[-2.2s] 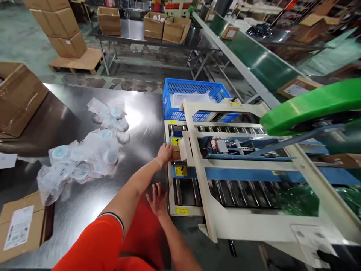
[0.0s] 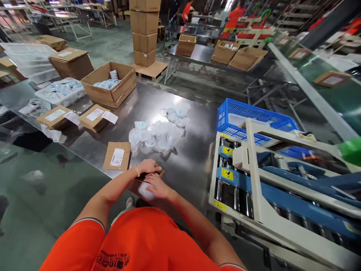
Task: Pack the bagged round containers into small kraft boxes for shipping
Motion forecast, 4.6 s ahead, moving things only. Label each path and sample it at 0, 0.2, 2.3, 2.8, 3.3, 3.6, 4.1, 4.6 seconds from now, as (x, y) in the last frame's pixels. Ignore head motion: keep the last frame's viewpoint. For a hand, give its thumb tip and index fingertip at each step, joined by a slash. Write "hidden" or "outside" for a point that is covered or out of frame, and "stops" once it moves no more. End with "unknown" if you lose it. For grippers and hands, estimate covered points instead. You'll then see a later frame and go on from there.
small kraft box: (151, 175) (146, 173) (158, 168) (163, 167) (162, 167) (160, 168) stops
bagged round container: hidden (174, 136) (178, 144) (160, 167) (164, 165) (161, 166) (161, 165) hidden
left hand: (161, 168)/(156, 170) (147, 156)/(145, 152) (160, 176)/(158, 161) (164, 172)/(162, 163) (163, 174)/(161, 170) (164, 174)/(161, 169) (157, 171)/(157, 162) (155, 165)/(156, 160)
right hand: (145, 186)/(142, 182) (143, 172)/(141, 175) (179, 151)/(175, 146) unknown

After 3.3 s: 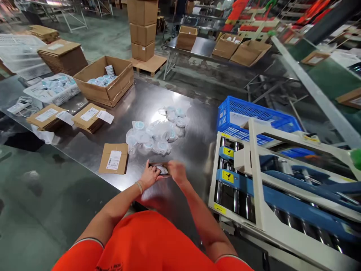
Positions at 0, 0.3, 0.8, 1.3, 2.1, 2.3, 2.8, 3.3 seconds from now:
small kraft box: (160, 171) (158, 172) (158, 170) (156, 172) (161, 172) (161, 171) (167, 166) (224, 161)
left hand: (161, 177)/(158, 174) (162, 178)/(159, 172) (155, 175)/(154, 165) (153, 168)/(154, 163) (156, 178)/(156, 163) (156, 178)/(157, 163) (164, 171)/(165, 158) (219, 166)/(223, 154)
right hand: (165, 166)/(165, 167) (160, 171)/(160, 172) (165, 178)/(163, 182) (162, 175)/(160, 164) (162, 172)/(167, 157) (165, 156)/(174, 147) (193, 176)/(196, 174) (193, 184)/(195, 176)

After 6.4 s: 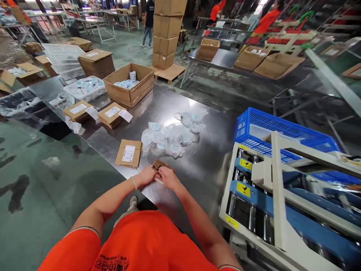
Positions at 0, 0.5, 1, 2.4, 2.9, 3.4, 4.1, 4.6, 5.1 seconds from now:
small kraft box: (160, 169) (157, 169) (156, 168) (172, 173) (173, 173) (171, 172) (172, 174) (223, 167) hidden
bagged round container: (175, 151) (175, 151) (175, 151) (175, 173) (172, 174) (171, 170) hidden hidden hidden
left hand: (157, 177)/(157, 179) (159, 170)/(149, 160) (152, 175)/(153, 160) (174, 181)/(174, 175) (171, 177)/(173, 174) (170, 172)/(168, 167) (168, 179)/(170, 165) (217, 170)/(222, 160) (217, 174)/(219, 162)
right hand: (158, 169)/(157, 170) (155, 176)/(158, 164) (166, 164)/(165, 164) (180, 171)/(177, 168) (175, 179)/(175, 180) (175, 173)/(175, 168) (169, 181)/(174, 167) (202, 190)/(210, 185) (204, 191)/(208, 187)

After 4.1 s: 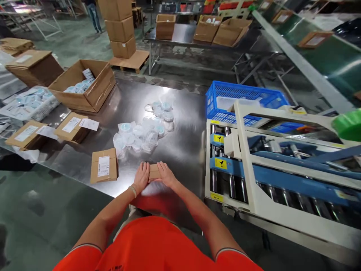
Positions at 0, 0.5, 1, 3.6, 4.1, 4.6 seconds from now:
small kraft box: (155, 172) (199, 149) hidden hidden hidden hidden
small kraft box: (104, 166) (104, 166) (104, 166) (138, 174) (136, 171) (132, 169)
left hand: (152, 178)/(151, 164) (195, 153)/(197, 142) (195, 158)/(194, 146) unknown
right hand: (153, 180)/(154, 164) (187, 177)/(192, 169) (189, 176)/(192, 171) (133, 174)/(136, 175) (134, 178)/(138, 164) (140, 158)/(140, 159)

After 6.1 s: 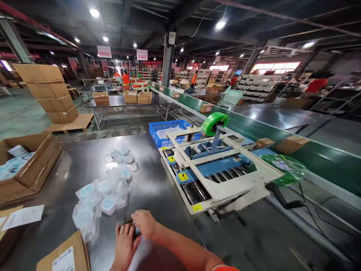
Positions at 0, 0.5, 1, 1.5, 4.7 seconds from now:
small kraft box: (63, 257) (63, 257) (63, 257) (63, 257) (104, 263)
left hand: (136, 233)/(136, 226) (133, 234)/(134, 223) (132, 231)/(130, 223) (136, 235)/(126, 220) (113, 249)/(113, 265)
right hand: (137, 222)/(136, 221) (141, 234)/(142, 232) (141, 227)/(139, 222) (138, 243)/(132, 217) (130, 230)/(122, 234)

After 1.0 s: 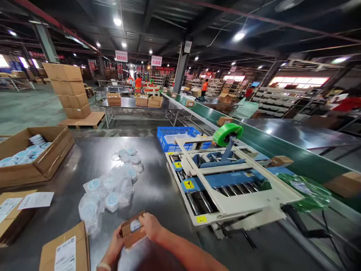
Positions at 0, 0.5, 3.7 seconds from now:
small kraft box: (64, 252) (64, 252) (107, 258)
left hand: (134, 232)/(132, 224) (137, 237)/(128, 220) (115, 246)/(113, 262)
right hand: (143, 229)/(141, 224) (138, 245)/(134, 218) (132, 231)/(124, 233)

